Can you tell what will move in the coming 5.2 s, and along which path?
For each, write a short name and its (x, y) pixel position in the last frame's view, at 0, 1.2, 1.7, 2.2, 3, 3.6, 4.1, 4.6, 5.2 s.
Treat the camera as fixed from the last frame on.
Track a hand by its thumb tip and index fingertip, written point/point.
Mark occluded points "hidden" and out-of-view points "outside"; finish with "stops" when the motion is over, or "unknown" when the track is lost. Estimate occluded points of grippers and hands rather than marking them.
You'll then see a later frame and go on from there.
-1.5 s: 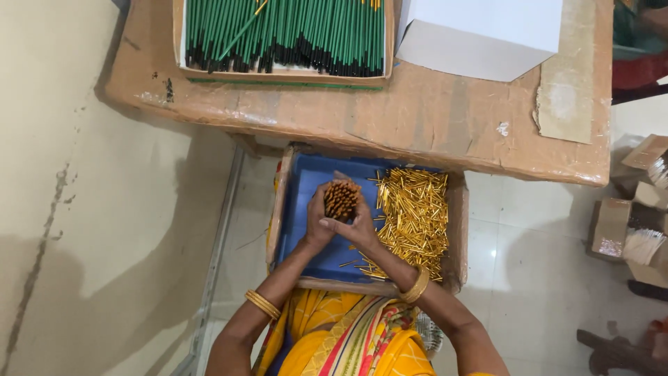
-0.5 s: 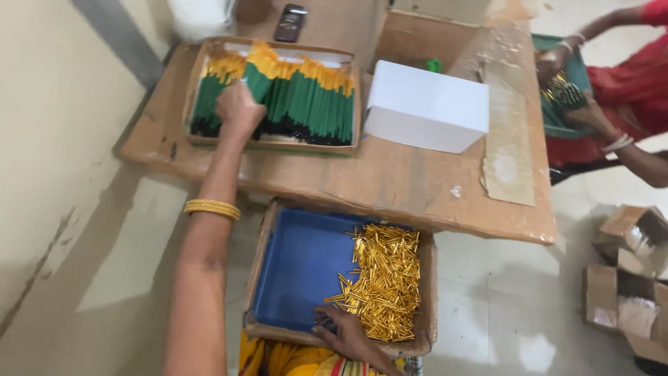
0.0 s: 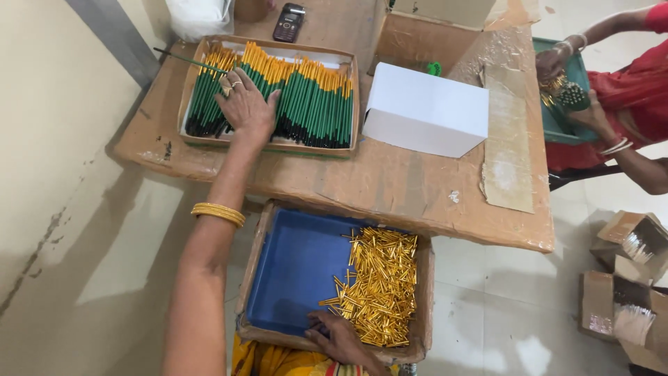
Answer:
large brown cardboard box with flaps: (430, 33) (430, 33) (440, 28) (437, 26) (451, 10) (444, 6) (440, 2) (430, 6) (427, 46)
bundle of green brush handles with bare white tips: hidden hidden hidden hidden hidden (419, 11) hidden hidden (438, 167)
left hand: (278, 91)/(235, 68) (290, 58)/(283, 53) outside (404, 61)/(418, 34) (408, 85)/(417, 51) (403, 84)/(410, 49) (408, 71)/(415, 37) (411, 53)/(413, 17) (419, 193)/(419, 132)

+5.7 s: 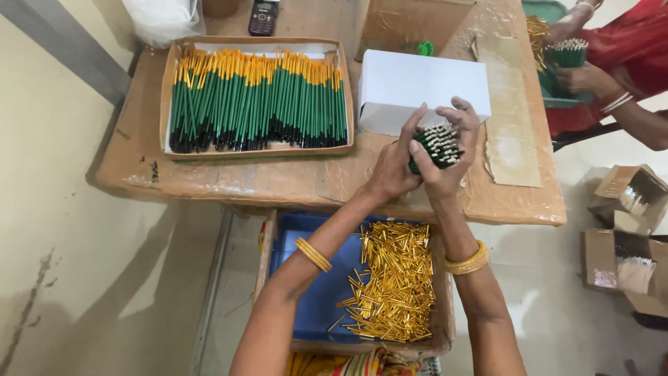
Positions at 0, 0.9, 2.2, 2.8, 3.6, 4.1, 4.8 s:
bundle of green brush handles with bare white tips: (435, 148) (377, 325) (342, 290) (363, 290) (360, 294) (343, 291) (352, 284)
left hand: (424, 166)/(416, 106) (382, 351)/(399, 329) (355, 309)/(356, 290) (364, 301)/(365, 288) (356, 298)/(357, 292) (351, 290)/(352, 282) (346, 292)/(349, 286)
right hand: (411, 146)/(443, 118) (386, 307)/(363, 280) (366, 284)/(356, 276) (367, 294)/(368, 288) (363, 296)/(367, 293) (357, 317)/(357, 296) (359, 286)/(359, 285)

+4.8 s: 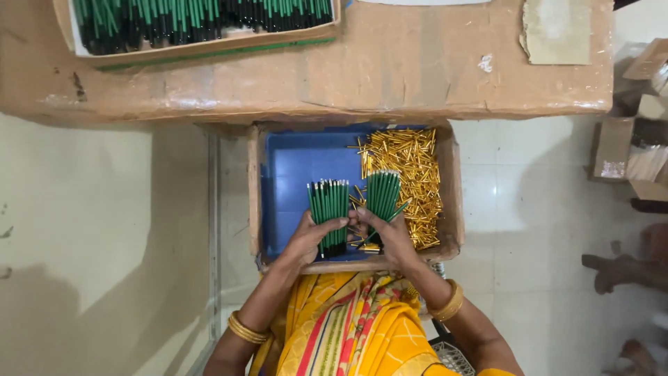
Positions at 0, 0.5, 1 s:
right hand: (360, 212)/(360, 211) (348, 220)/(352, 216) (359, 223)/(356, 214)

